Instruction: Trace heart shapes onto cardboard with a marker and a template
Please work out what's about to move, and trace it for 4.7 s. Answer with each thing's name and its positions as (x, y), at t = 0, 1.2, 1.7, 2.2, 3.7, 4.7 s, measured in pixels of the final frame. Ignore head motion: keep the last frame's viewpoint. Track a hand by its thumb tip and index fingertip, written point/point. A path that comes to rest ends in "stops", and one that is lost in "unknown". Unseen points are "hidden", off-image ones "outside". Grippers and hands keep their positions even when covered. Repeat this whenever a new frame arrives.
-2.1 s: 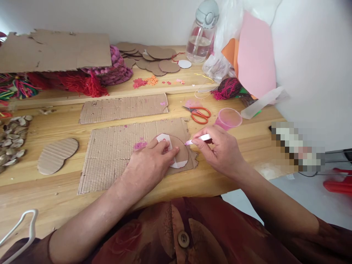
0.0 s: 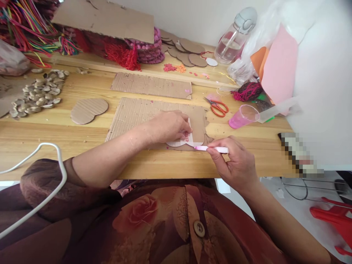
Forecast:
white marker with pink tip: (212, 149) (208, 150) (228, 148) (178, 141) (158, 132) (166, 126)
heart template with white tape: (186, 137) (185, 137) (187, 137) hidden (174, 123) (180, 131)
right hand: (209, 148)/(210, 149) (206, 150)/(206, 150) (222, 146)/(223, 146) (174, 142)/(176, 140) (149, 133)/(158, 136) (159, 126)/(166, 128)

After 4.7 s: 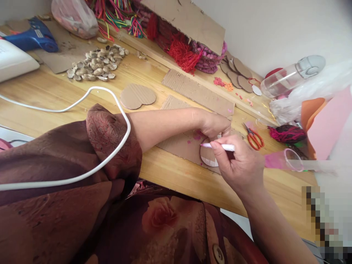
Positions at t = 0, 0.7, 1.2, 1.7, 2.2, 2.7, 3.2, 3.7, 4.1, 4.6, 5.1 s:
white marker with pink tip: (218, 147) (223, 170) (239, 178) (227, 173) (227, 173) (246, 176) (241, 178) (241, 178) (248, 177) (290, 184) (288, 188)
heart template with white tape: (216, 150) (219, 152) (218, 156) (218, 155) (218, 156) (218, 156) (218, 157) (218, 156) (217, 156) (220, 157) (212, 129)
left hand: (211, 140)/(217, 149) (213, 146)/(221, 153) (215, 150)/(219, 154) (212, 153)/(219, 155) (212, 153)/(219, 155) (214, 155)/(219, 156) (215, 155)/(219, 156) (215, 155)/(220, 156) (221, 158)/(219, 156) (220, 166)/(219, 157) (215, 142)/(232, 124)
right hand: (212, 144)/(216, 147) (215, 169)/(218, 170) (233, 176)/(236, 178) (221, 174)/(222, 173) (222, 172)/(224, 172) (242, 172)/(241, 175) (238, 176)/(238, 177) (236, 175)/(236, 177) (244, 172)/(244, 177) (308, 182)/(288, 183) (301, 191)/(284, 185)

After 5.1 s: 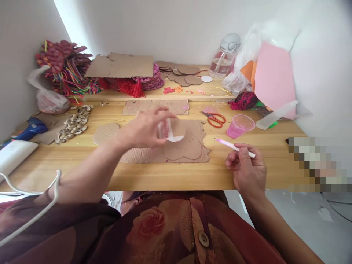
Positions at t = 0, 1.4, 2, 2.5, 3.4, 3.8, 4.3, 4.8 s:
white marker with pink tip: (235, 148) (215, 148) (219, 148) (213, 146) (201, 143) (201, 143) (201, 143) (211, 144)
heart template with white tape: (166, 130) (137, 178) (157, 148) (177, 153) (172, 149) (172, 143) (181, 142) (181, 142)
large pink-stained cardboard sheet: (164, 145) (163, 161) (140, 138) (146, 157) (157, 152) stops
left hand: (166, 140)/(174, 120) (141, 157)/(132, 150) (142, 167)/(134, 150) (154, 187)/(155, 165) (170, 162)/(170, 152) (161, 158)/(169, 150) (172, 184)/(174, 172) (176, 178)/(184, 173)
right hand: (242, 146)/(235, 147) (204, 163)/(210, 151) (209, 163)/(214, 151) (203, 164)/(207, 148) (193, 159)/(196, 147) (194, 159)/(196, 147) (194, 159)/(197, 147) (203, 159)/(206, 147)

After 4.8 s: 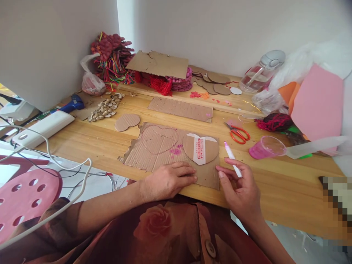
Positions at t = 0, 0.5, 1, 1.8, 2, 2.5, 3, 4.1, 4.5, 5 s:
white marker with pink tip: (233, 159) (236, 159) (229, 161) (235, 160) (234, 161) (212, 149) (230, 152) (234, 163) (234, 163) (233, 166)
heart template with white tape: (200, 148) (200, 148) (200, 148) (190, 168) (173, 164) (163, 168) (190, 168) (200, 162) stops
left hand: (189, 184)/(198, 181) (185, 149)/(189, 143) (179, 182)/(196, 182) (188, 182)/(199, 144) (174, 165)/(170, 140) (162, 163)/(154, 149) (180, 170)/(181, 152) (190, 175)/(192, 155) (193, 179)/(191, 154) (190, 179)/(193, 154)
right hand: (220, 173)/(226, 161) (224, 172)/(231, 161) (218, 176)/(223, 163) (221, 174)/(228, 161) (220, 175)/(227, 162) (205, 167)/(205, 152) (215, 168)/(224, 152) (219, 179)/(228, 163) (217, 181)/(228, 164) (217, 184)/(227, 166)

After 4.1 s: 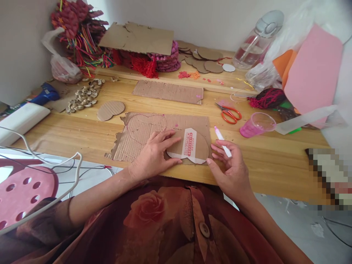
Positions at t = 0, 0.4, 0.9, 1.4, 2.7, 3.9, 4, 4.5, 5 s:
white marker with pink tip: (223, 142) (223, 143) (221, 145) (220, 146) (221, 143) (221, 144) (220, 144) (219, 141) (152, 131)
large pink-stained cardboard sheet: (162, 137) (162, 137) (164, 132) (166, 130) (163, 128) stops
left hand: (180, 158)/(181, 138) (183, 162)/(180, 138) (180, 162)/(182, 137) (179, 164)/(183, 136) (176, 154)/(181, 137) (182, 149)/(195, 151) (181, 150)/(194, 151) (185, 161)/(194, 150) (184, 145)/(191, 139)
right hand: (208, 159)/(217, 143) (207, 162)/(217, 144) (206, 164)/(215, 146) (205, 163)/(214, 147) (205, 162)/(214, 144) (204, 162)/(213, 145) (204, 163)/(213, 145) (200, 162)/(212, 142) (159, 150)/(146, 142)

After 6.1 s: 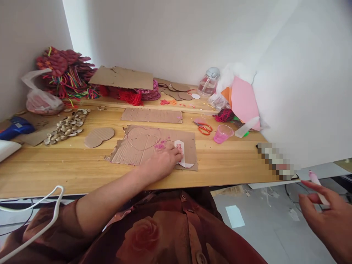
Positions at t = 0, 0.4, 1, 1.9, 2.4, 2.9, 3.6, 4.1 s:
white marker with pink tip: (255, 151) (285, 153) (228, 128) (225, 132) (222, 142) (221, 143) (193, 146) (194, 145)
pink plastic cup: (223, 134) (223, 134) (223, 134) (220, 136) (215, 140) (212, 143) (188, 149) (188, 149)
left hand: (172, 159)/(181, 159) (174, 158)/(179, 158) (179, 171)/(182, 161) (178, 167)/(182, 159) (177, 164)/(182, 158) (183, 159)/(182, 155) (187, 148)/(189, 136) (186, 149)/(190, 136)

